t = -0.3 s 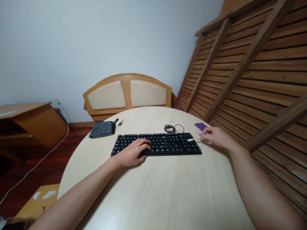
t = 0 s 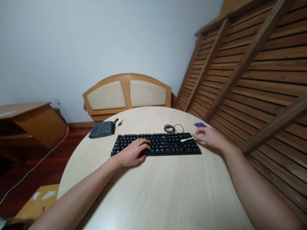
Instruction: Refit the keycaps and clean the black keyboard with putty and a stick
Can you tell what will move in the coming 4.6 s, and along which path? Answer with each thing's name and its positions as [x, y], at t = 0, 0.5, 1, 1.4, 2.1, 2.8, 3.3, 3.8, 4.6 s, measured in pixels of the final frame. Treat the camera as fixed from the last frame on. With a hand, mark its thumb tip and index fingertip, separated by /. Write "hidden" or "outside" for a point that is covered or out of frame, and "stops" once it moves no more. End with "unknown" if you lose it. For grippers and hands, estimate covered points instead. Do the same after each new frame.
white cleaning brush stick: [192, 138] [199, 139] [190, 138] [197, 138] [170, 140] [173, 140] [164, 142] [147, 143] [133, 144]
black keyboard: [156, 144] [155, 144] [155, 144] [156, 144] [154, 144] [155, 145] [160, 146] stops
left hand: [144, 156]/[151, 151] [143, 156]/[150, 151] [144, 156]/[151, 152] [144, 156]/[151, 152] [144, 156]/[152, 151] [125, 156]/[127, 133] [128, 161]/[132, 134] [127, 157]/[130, 133] [120, 153]/[127, 134]
right hand: [192, 135]/[197, 137] [197, 135]/[204, 138] [190, 135]/[194, 138] [195, 134]/[201, 138] [172, 137]/[175, 140] [175, 137]/[178, 140] [166, 138]/[169, 142] [150, 141]/[151, 143] [135, 142]/[137, 143]

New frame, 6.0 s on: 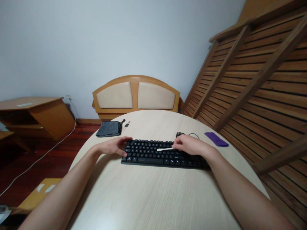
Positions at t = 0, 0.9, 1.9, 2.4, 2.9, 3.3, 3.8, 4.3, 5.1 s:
white cleaning brush stick: [170, 149] [185, 148] [137, 151] [147, 152] [157, 154] [164, 155] [167, 157] [167, 158] [178, 156]
left hand: [126, 156]/[134, 139] [126, 156]/[134, 139] [125, 161]/[134, 138] [124, 161]/[133, 138] [124, 161]/[133, 138] [126, 164]/[135, 140] [128, 172]/[139, 144] [128, 172]/[138, 143] [123, 166]/[134, 141]
right hand: [173, 147]/[176, 151] [188, 147]/[194, 150] [141, 150]/[137, 151] [152, 152]/[148, 153] [165, 155]/[159, 155] [171, 156]/[165, 156] [173, 157]/[169, 160] [175, 159]/[168, 159] [185, 156]/[179, 158]

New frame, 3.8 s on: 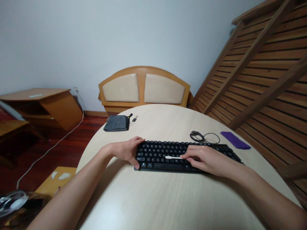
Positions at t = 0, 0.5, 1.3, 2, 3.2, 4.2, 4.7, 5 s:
white cleaning brush stick: [180, 158] [179, 159] [192, 157] [212, 158] [198, 161] [146, 156] [142, 155] [137, 155]
black keyboard: [187, 157] [189, 156] [180, 155] stops
left hand: [137, 170]/[148, 141] [138, 170]/[148, 141] [132, 164]/[142, 138] [132, 162]/[141, 137] [132, 162]/[142, 137] [132, 164]/[141, 137] [129, 164]/[142, 136] [128, 165]/[142, 136]
right hand: [187, 159]/[181, 161] [189, 161]/[180, 159] [200, 159]/[193, 159] [216, 160]/[212, 162] [201, 162]/[196, 164] [151, 158]/[147, 158] [148, 157]/[145, 157] [144, 157]/[140, 157]

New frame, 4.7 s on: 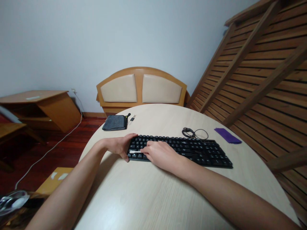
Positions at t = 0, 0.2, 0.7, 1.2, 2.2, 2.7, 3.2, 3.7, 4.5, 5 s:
white cleaning brush stick: [140, 152] [135, 152] [149, 153] [166, 154] [191, 155] [203, 155] [210, 154] [196, 146] [209, 154] [221, 154]
black keyboard: [177, 150] [177, 150] [177, 150] [176, 150] [174, 150] [171, 148] [169, 147] stops
left hand: [128, 161]/[140, 135] [127, 162]/[140, 135] [127, 163]/[140, 136] [128, 162]/[140, 136] [149, 166]/[152, 135] [143, 162]/[147, 133] [140, 160]/[144, 133] stops
right hand: [146, 153]/[142, 154] [142, 153]/[139, 153] [156, 154]/[151, 155] [174, 156]/[166, 155] [195, 156]/[189, 156] [206, 156]/[201, 158] [213, 155]/[209, 157] [201, 147]/[196, 148] [211, 155]/[210, 158] [222, 156]/[222, 158]

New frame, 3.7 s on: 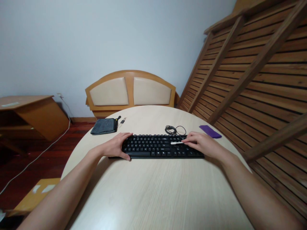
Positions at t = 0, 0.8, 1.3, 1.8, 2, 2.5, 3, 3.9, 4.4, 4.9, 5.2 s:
white cleaning brush stick: [182, 142] [193, 149] [204, 148] [204, 144] [196, 144] [206, 146] [199, 141] [192, 142] [196, 151] [195, 146] [190, 147]
black keyboard: [158, 146] [157, 146] [156, 146] [156, 145] [156, 146] [156, 145] [156, 146] [152, 143] stops
left hand: [130, 161]/[134, 135] [130, 161]/[134, 135] [129, 161]/[134, 135] [129, 161]/[133, 135] [129, 161]/[134, 135] [129, 161]/[134, 135] [129, 160]/[135, 135] [137, 156]/[135, 132] stops
right hand: [186, 143]/[183, 144] [195, 150]/[194, 153] [205, 150]/[205, 152] [204, 144]/[204, 146] [197, 144]/[197, 146] [207, 146]/[207, 146] [200, 142]/[194, 141] [193, 144]/[188, 139] [200, 154]/[193, 153] [192, 144]/[187, 140] [186, 141]/[183, 138]

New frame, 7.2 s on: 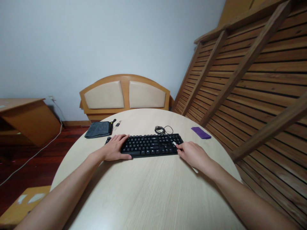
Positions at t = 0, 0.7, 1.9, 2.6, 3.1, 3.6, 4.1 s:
white cleaning brush stick: [182, 153] [186, 150] [192, 165] [180, 145] [180, 146] [186, 160] [182, 154]
right hand: [180, 150]/[176, 149] [184, 147]/[180, 144] [189, 159]/[184, 158] [176, 140]/[173, 138] [176, 143]/[173, 140] [182, 154]/[178, 152] [178, 150]/[175, 147]

